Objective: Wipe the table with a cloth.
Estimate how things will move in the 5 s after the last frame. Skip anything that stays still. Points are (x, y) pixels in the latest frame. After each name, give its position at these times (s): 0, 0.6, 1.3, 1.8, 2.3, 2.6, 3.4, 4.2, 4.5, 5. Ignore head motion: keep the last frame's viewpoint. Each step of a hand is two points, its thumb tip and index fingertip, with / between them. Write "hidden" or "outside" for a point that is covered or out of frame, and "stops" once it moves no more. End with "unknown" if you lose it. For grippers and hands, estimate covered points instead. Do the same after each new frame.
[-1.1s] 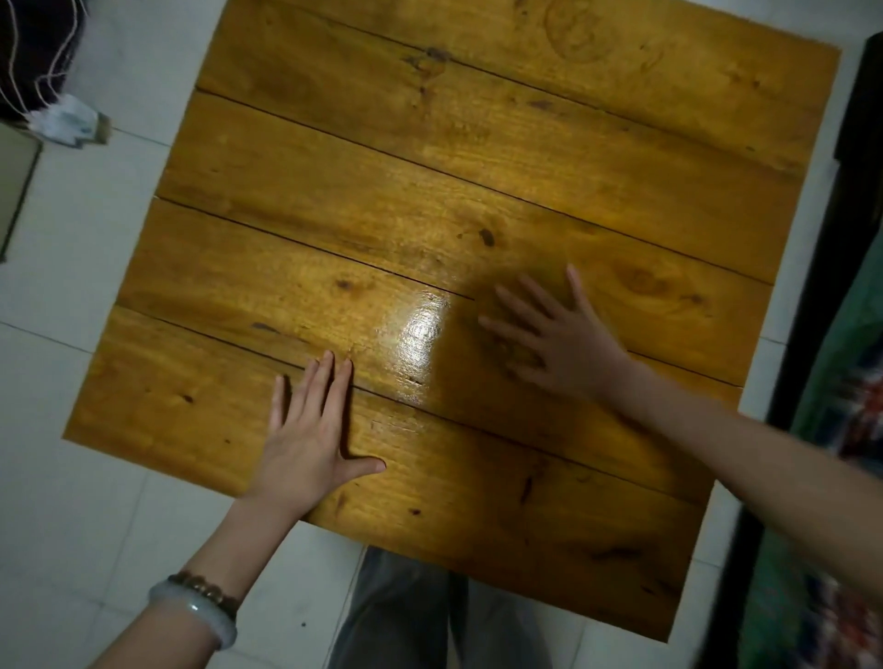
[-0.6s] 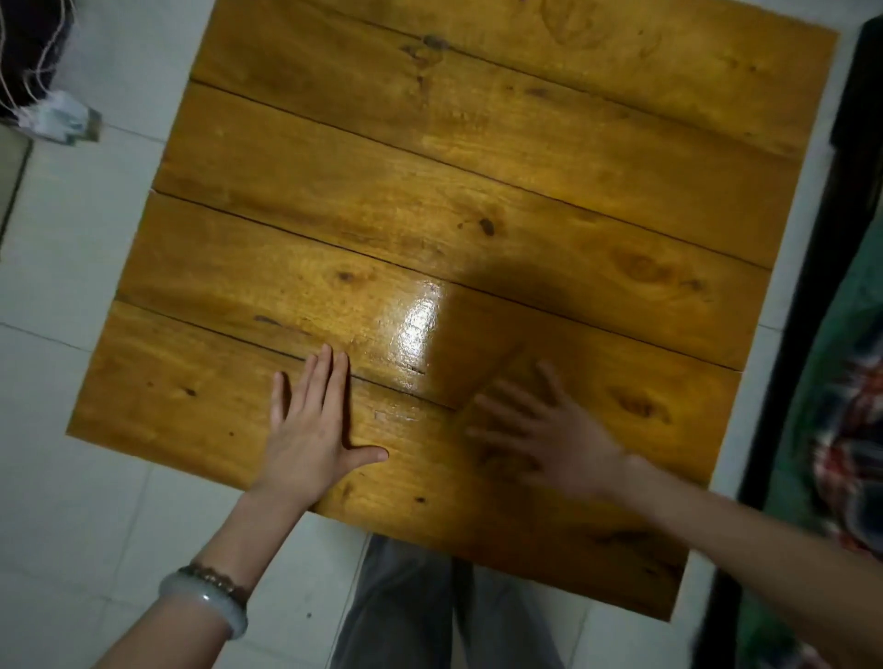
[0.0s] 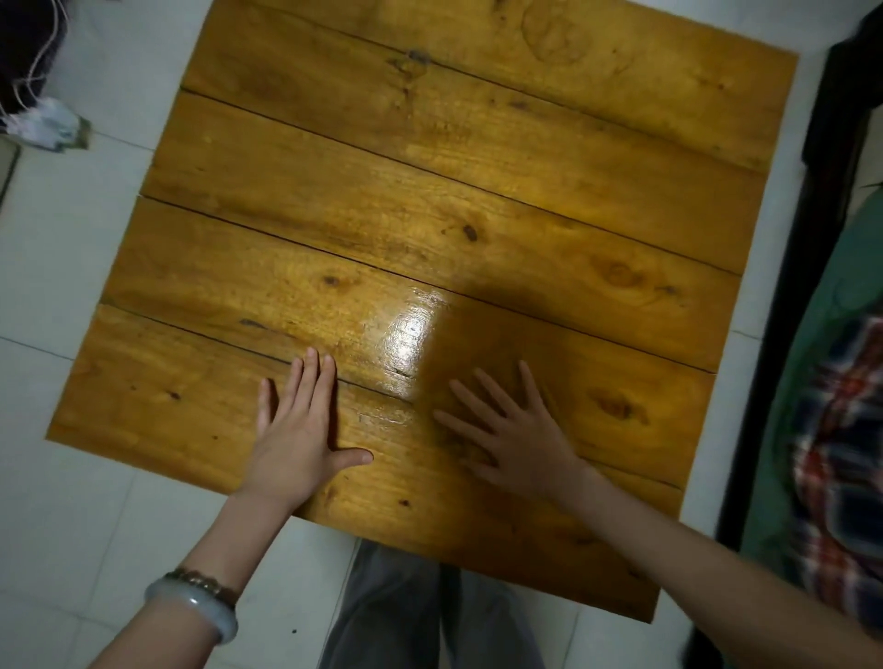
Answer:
yellow mesh cloth: (493, 421) (448, 374) (407, 281) (654, 338) (453, 417) (596, 456) (561, 476) (551, 486) (552, 483) (617, 377)
left hand: (378, 455)/(323, 350) (379, 454)/(324, 349) (382, 453)/(325, 348) (378, 453)/(326, 350) (376, 455)/(326, 350) (375, 454)/(325, 350) (363, 455)/(360, 383) (522, 470)/(498, 423) (525, 446)/(496, 439) (578, 358)/(572, 359)
right hand: (464, 457)/(438, 403) (405, 410)/(397, 356) (355, 302)/(359, 250) (602, 328)/(632, 290) (411, 435)/(414, 383) (545, 450)/(574, 410) (507, 475)/(533, 429) (603, 489)/(622, 461) (594, 488)/(602, 491) (671, 379)/(678, 377)

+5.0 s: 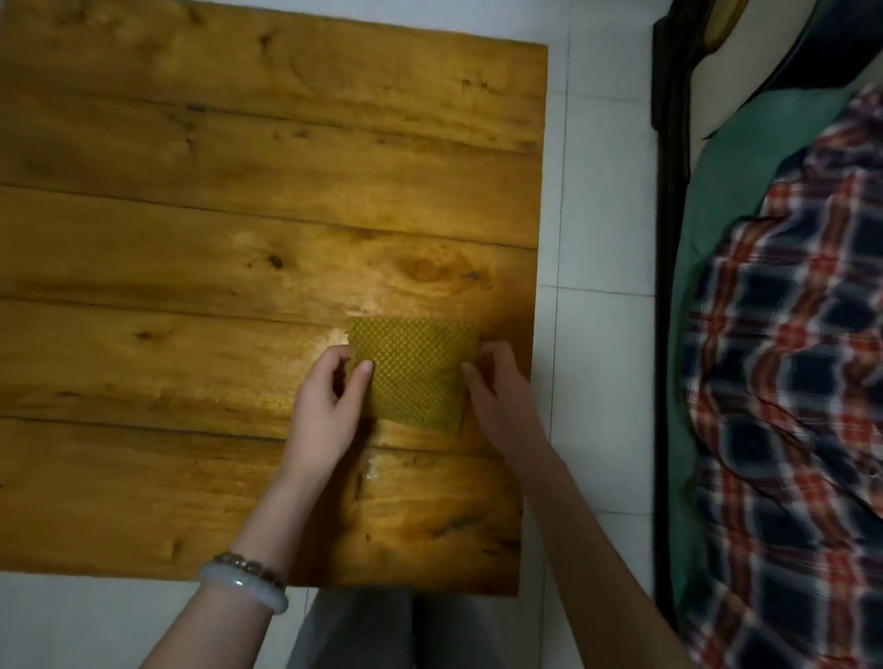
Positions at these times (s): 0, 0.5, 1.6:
yellow mesh cloth: (413, 371) (459, 159) (481, 100)
left hand: (368, 362)/(365, 363) (419, 137)/(419, 137) (479, 102)/(459, 54)
right hand: (466, 362)/(473, 359) (509, 135)/(516, 134) (493, 95)/(516, 70)

